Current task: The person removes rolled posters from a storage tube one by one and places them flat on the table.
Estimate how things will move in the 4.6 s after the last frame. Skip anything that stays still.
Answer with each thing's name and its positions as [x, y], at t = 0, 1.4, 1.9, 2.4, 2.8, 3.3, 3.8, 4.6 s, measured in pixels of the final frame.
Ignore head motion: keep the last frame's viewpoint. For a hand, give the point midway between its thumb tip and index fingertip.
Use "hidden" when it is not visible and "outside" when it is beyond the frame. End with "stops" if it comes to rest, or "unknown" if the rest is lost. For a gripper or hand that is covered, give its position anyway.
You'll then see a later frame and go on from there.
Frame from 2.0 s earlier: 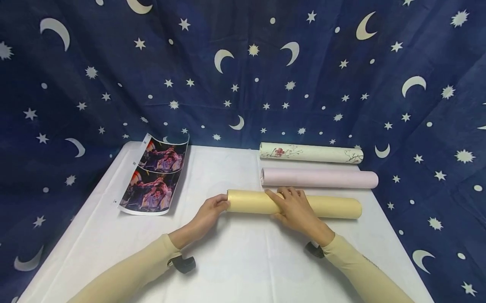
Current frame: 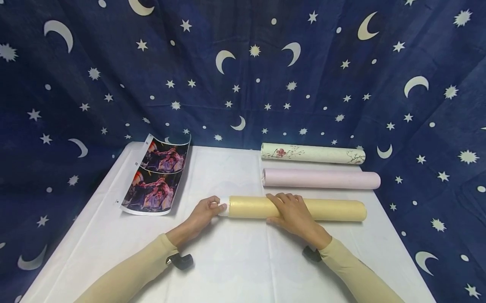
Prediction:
yellow poster tube: [298, 209] [316, 205] [326, 203] [334, 200] [341, 199] [343, 197] [341, 199] [327, 203]
poster with two team photos: [225, 207] [237, 200] [240, 195] [242, 191] [239, 186] [232, 178] [213, 167] [203, 158]
left hand: [226, 208] [215, 199] [211, 193] [204, 188] [196, 181] [183, 172] [160, 165] [148, 161]
right hand: [269, 208] [287, 205] [297, 201] [305, 198] [313, 195] [317, 192] [319, 193] [299, 200]

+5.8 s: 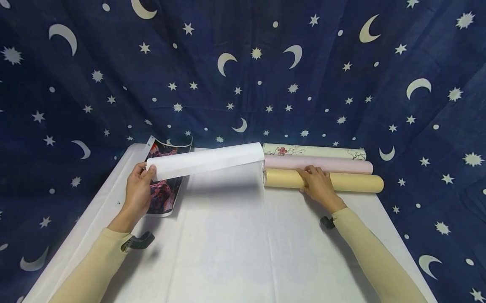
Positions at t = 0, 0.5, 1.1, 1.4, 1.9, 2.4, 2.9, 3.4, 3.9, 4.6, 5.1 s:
poster with two team photos: [207, 161] [208, 162] [230, 172] [237, 175] [237, 180] [237, 175] [240, 184] [238, 179] [244, 174] stops
left hand: [153, 164] [155, 165] [178, 165] [192, 165] [205, 168] [202, 166] [202, 160] [214, 172] [227, 180] [221, 178] [221, 176]
right hand: [301, 180] [298, 174] [297, 170] [281, 179] [271, 188] [272, 187] [271, 188] [268, 187] [266, 185] [271, 183] [273, 185]

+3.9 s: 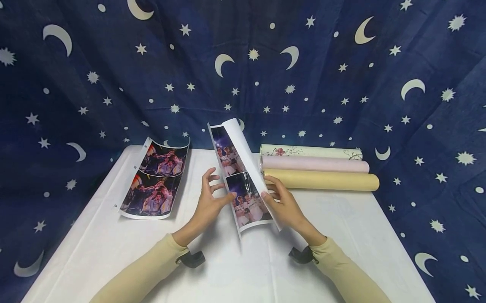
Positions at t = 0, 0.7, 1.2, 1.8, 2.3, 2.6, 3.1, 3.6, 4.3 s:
poster with two team photos: [243, 175] [244, 175] [245, 177] [247, 180] [247, 182] [248, 182] [246, 184] [240, 184] [230, 181]
left hand: [226, 181] [220, 178] [219, 177] [217, 183] [215, 184] [215, 182] [213, 185] [209, 185] [202, 180]
right hand: [265, 186] [269, 183] [271, 185] [279, 184] [282, 186] [284, 186] [282, 188] [278, 187] [266, 182]

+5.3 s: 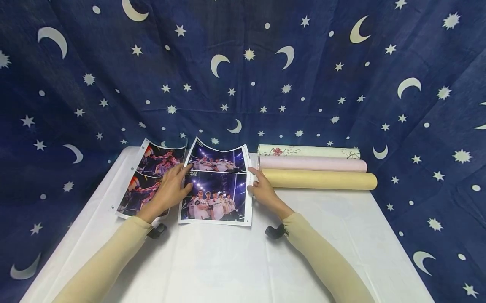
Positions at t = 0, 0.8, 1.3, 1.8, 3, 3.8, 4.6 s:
left hand: [191, 175] [192, 175] [194, 176] [194, 176] [220, 170] [242, 155] [252, 146]
right hand: [250, 178] [245, 179] [243, 177] [245, 173] [299, 178] [310, 159] [304, 147]

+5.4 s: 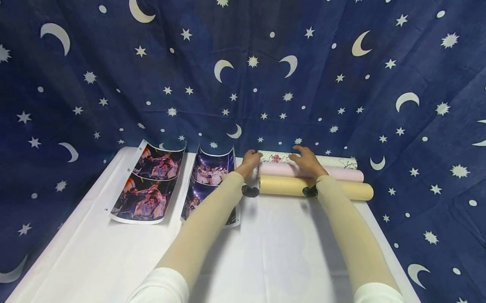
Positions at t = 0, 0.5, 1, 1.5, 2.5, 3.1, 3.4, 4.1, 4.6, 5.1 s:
white floral poster tube: [308, 160] [308, 160] [310, 157] [317, 153] [321, 149] [322, 156] [319, 163] [315, 181] [307, 199] [295, 204]
left hand: [259, 152] [261, 156] [267, 145] [279, 134] [274, 135] [266, 146] [260, 153] [250, 173] [240, 187] [230, 193]
right hand: [294, 151] [293, 154] [298, 151] [312, 149] [314, 146] [311, 154] [307, 161] [301, 181] [292, 198] [281, 204]

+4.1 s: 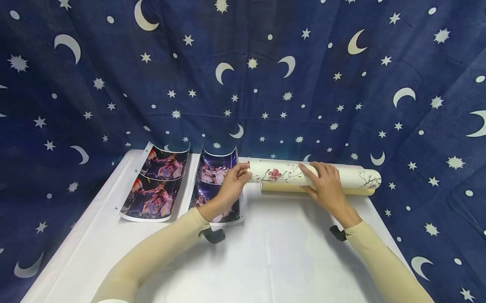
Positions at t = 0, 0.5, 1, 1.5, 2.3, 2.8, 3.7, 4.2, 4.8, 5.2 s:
white floral poster tube: [314, 175] [307, 192] [295, 198] [291, 201] [292, 202] [291, 202] [291, 201] [289, 202] [293, 201] [299, 201]
left hand: [252, 170] [242, 184] [233, 190] [232, 193] [234, 195] [235, 196] [230, 198] [227, 196] [220, 192] [213, 189]
right hand: [302, 177] [294, 193] [283, 200] [279, 203] [261, 200] [261, 201] [260, 200] [260, 201] [263, 199] [268, 198]

